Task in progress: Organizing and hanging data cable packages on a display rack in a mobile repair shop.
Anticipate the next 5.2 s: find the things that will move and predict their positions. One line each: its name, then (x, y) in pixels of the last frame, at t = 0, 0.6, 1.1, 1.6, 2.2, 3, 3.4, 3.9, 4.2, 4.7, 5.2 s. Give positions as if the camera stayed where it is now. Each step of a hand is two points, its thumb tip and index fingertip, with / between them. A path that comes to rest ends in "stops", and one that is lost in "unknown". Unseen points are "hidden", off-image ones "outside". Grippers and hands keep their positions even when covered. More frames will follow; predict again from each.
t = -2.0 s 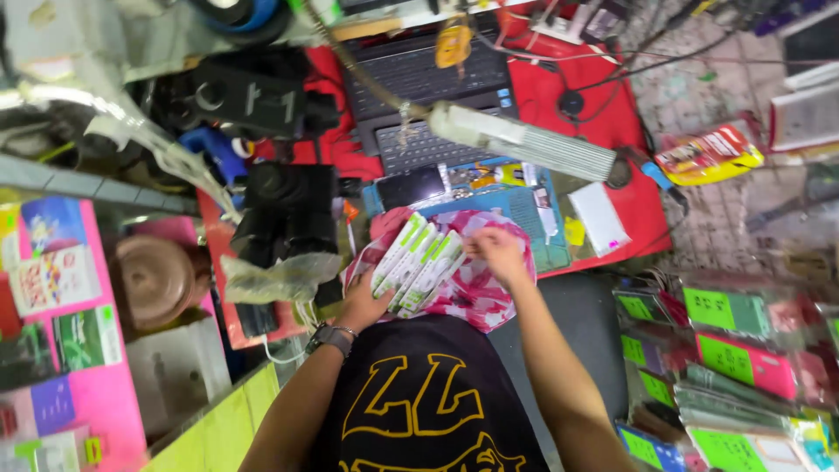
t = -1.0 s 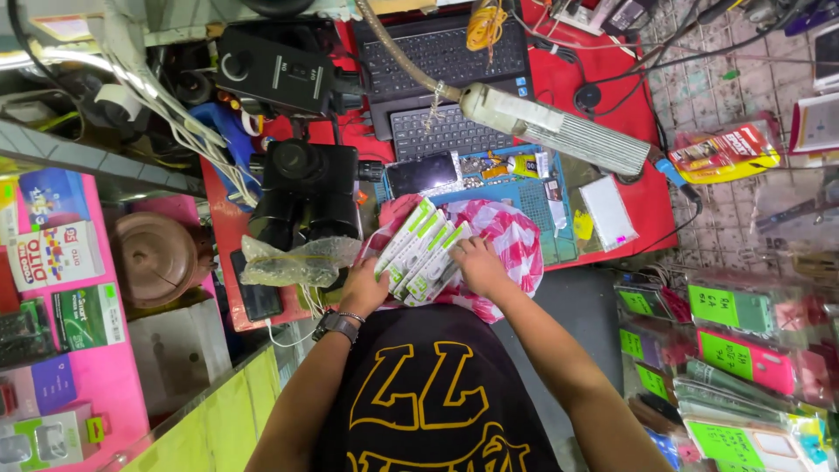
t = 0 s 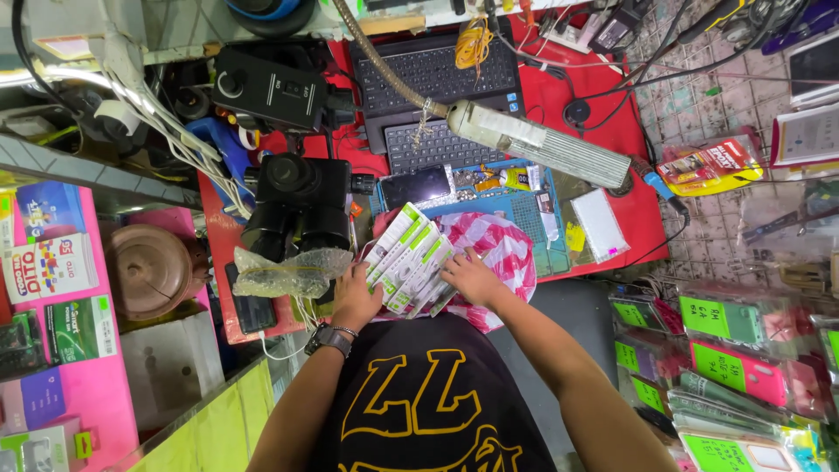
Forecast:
stack of green-white data cable packages: (410, 261) (398, 259) (376, 258) stops
green-white data cable package: hidden hidden (433, 210) (472, 209) (473, 232) (420, 230) (417, 234) (425, 240) (416, 238) (373, 232) (344, 249)
green-white data cable package: hidden (450, 242) (449, 284) (477, 269) (483, 279) (509, 268) (492, 307) (513, 244) (463, 250) (433, 244) (421, 253)
green-white data cable package: hidden hidden (411, 213) (405, 240) (390, 243) hidden hidden hidden hidden hidden hidden
left hand: (381, 284)/(368, 263) (382, 270)/(367, 250) (427, 268)/(430, 246) (421, 250)/(414, 245) (438, 243)/(432, 233) (409, 222)/(413, 215) (403, 230)/(407, 228) (414, 234)/(417, 231) (406, 239)/(413, 235) (400, 257)/(377, 231) (307, 200)/(327, 185)
right hand: (450, 278)/(446, 274) (467, 276)/(473, 251) (434, 292)/(444, 254) (461, 270)/(470, 247) (472, 279)/(480, 256) (552, 244)/(502, 227) (514, 285)/(473, 287) (494, 269)/(504, 246) (454, 259)/(460, 239) (412, 282)/(421, 248) (405, 295)/(408, 292)

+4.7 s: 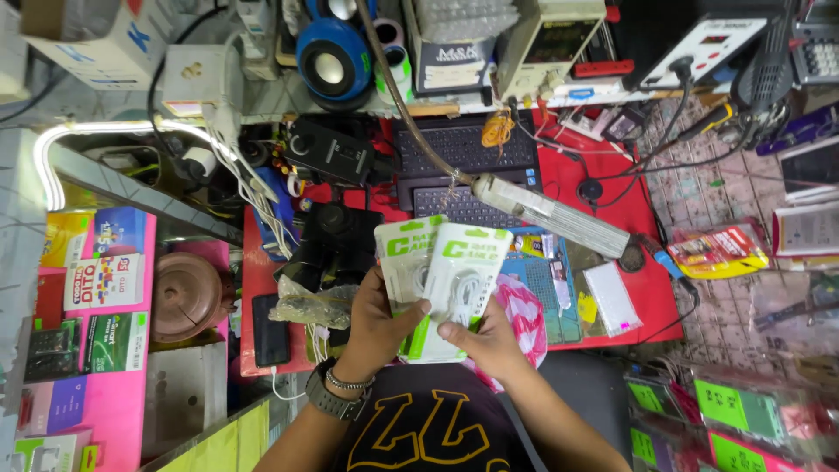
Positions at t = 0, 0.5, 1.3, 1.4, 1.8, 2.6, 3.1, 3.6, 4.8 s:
green-white data cable package: (406, 275) (383, 287) (364, 281) (356, 290) (324, 330) (331, 325) (339, 336) (323, 349) (226, 383)
green-white data cable package: (458, 292) (447, 298) (428, 291) (420, 301) (392, 326) (394, 328) (401, 332) (385, 333) (263, 341)
small green price sticker: hidden hidden hidden hidden hidden hidden hidden (270, 270) outside
left hand: (428, 300)/(410, 276) (360, 241)/(377, 231) (318, 202)/(333, 201) (294, 203)/(320, 210) (354, 233)/(365, 254) (362, 252)/(343, 246) (372, 253)/(369, 265) (265, 241)/(269, 266) outside/(18, 466)
right hand: (436, 324)/(447, 294) (429, 335)/(431, 333) (415, 327)/(412, 315) (411, 335)/(415, 331) (389, 359)/(386, 349) (394, 358)/(397, 349) (409, 367)/(414, 360) (388, 373)/(390, 365) (277, 367)/(276, 351)

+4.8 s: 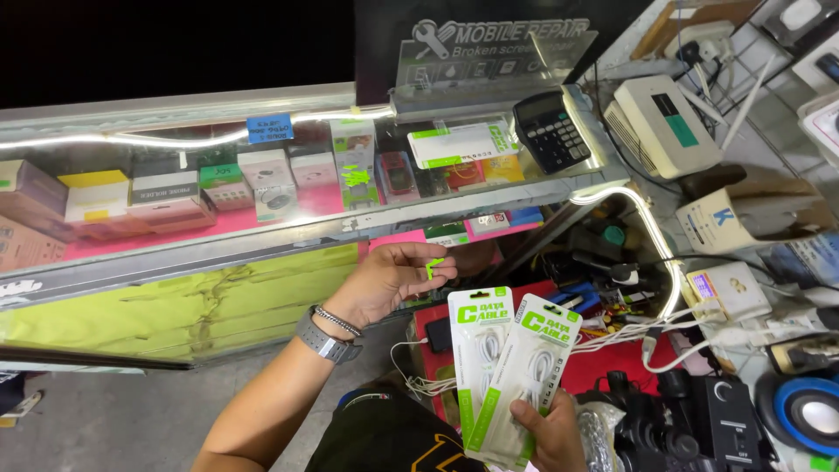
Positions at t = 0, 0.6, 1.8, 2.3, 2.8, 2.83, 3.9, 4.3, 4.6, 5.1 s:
green-white data cable package: (477, 351) (474, 347) (496, 354) (572, 364) (630, 429) (635, 435) (620, 444) (635, 450) (633, 450) (629, 442)
green-white data cable package: (524, 380) (521, 377) (536, 387) (599, 423) outside outside outside outside outside outside
left hand: (429, 278)/(444, 254) (422, 262)/(431, 252) (389, 163)/(375, 178) (571, 376)/(587, 367) (651, 428)/(659, 369) (655, 434)/(665, 370) (655, 433)/(681, 395) (664, 443)/(697, 419) (666, 440)/(702, 413) (653, 435)/(682, 401)
right hand: (513, 403)/(510, 388) (510, 397)/(504, 377) (521, 404)/(526, 381) (575, 437)/(581, 412) outside outside outside outside outside outside

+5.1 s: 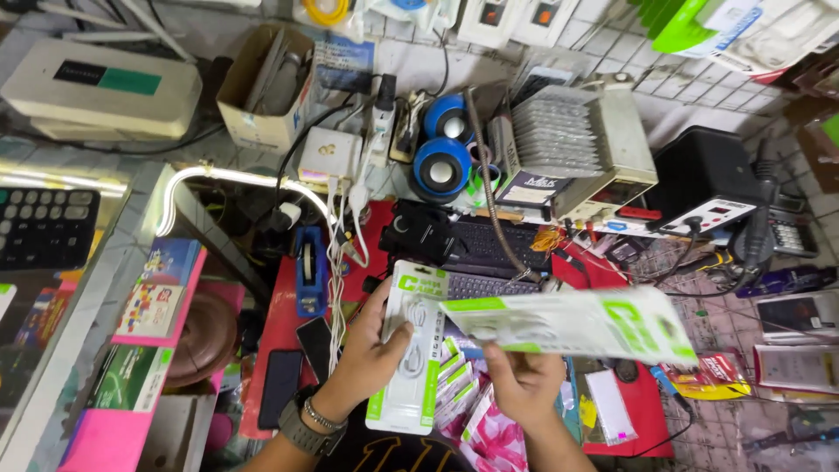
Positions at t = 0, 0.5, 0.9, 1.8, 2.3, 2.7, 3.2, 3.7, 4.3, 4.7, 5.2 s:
green-white data cable package: (409, 349) (411, 365) (412, 371) (419, 396) (428, 364) (447, 305) (454, 303) (459, 286) (504, 268) (478, 259) (461, 276)
green-white data cable package: (570, 325) (492, 274) (488, 276) (456, 282) (430, 246) (382, 234) (395, 239) (387, 224) (354, 247) (349, 221) (418, 240)
left hand: (409, 327)/(398, 277) (425, 334)/(432, 316) (429, 340)/(437, 326) (431, 337)/(436, 326) (412, 312)/(421, 294) (365, 294)/(375, 273) (383, 302)/(388, 273) (376, 284)/(384, 266) (376, 277)/(389, 261) (375, 283)/(370, 247) (411, 312)/(418, 281)
right hand: (484, 349)/(486, 333) (469, 330)/(470, 302) (469, 338)/(466, 314) (466, 336)/(461, 339) (428, 386)/(424, 355) (440, 377)/(439, 337) (445, 372)/(444, 337) (456, 338)/(452, 309) (425, 329)/(433, 299) (444, 334)/(448, 308) (444, 338)/(445, 310)

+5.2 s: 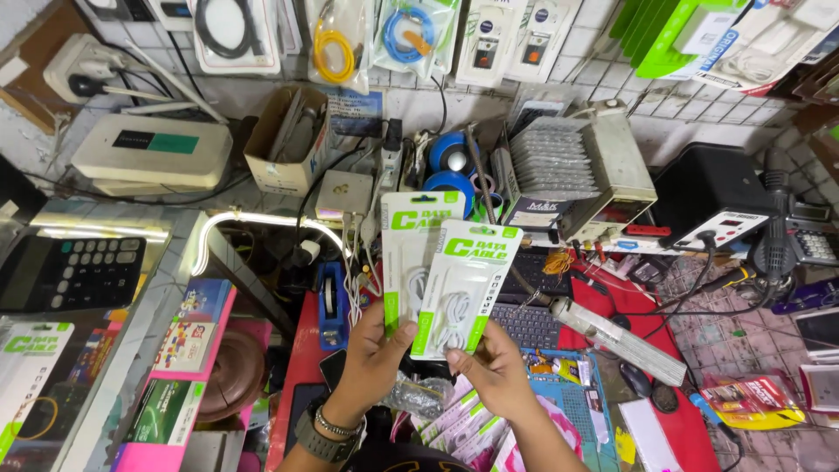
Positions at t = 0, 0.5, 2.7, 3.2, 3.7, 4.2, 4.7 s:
green-white data cable package: (464, 292) (467, 274) hidden hidden (609, 150) (572, 159) (553, 162)
green-white data cable package: (413, 256) (430, 259) outside outside hidden hidden hidden
left hand: (414, 325)/(421, 297) (438, 324)/(438, 293) outside outside (610, 182)/(611, 119) (552, 240)/(537, 192) (544, 254)/(510, 214)
right hand: (450, 353)/(451, 326) (453, 334)/(462, 301) unknown

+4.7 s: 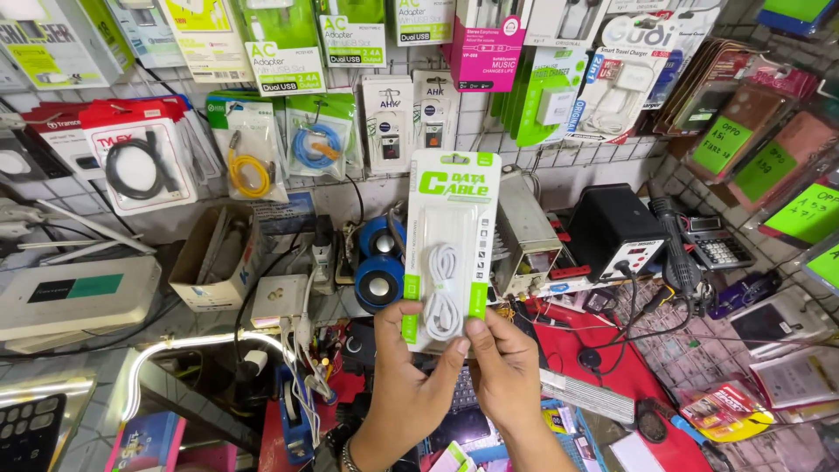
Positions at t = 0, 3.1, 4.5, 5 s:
stack of green-white data cable packages: (454, 462) hidden outside outside
left hand: (458, 343)/(422, 308) (326, 53)/(306, 19) outside outside
right hand: (471, 324)/(456, 299) (481, 352)/(484, 359) outside outside

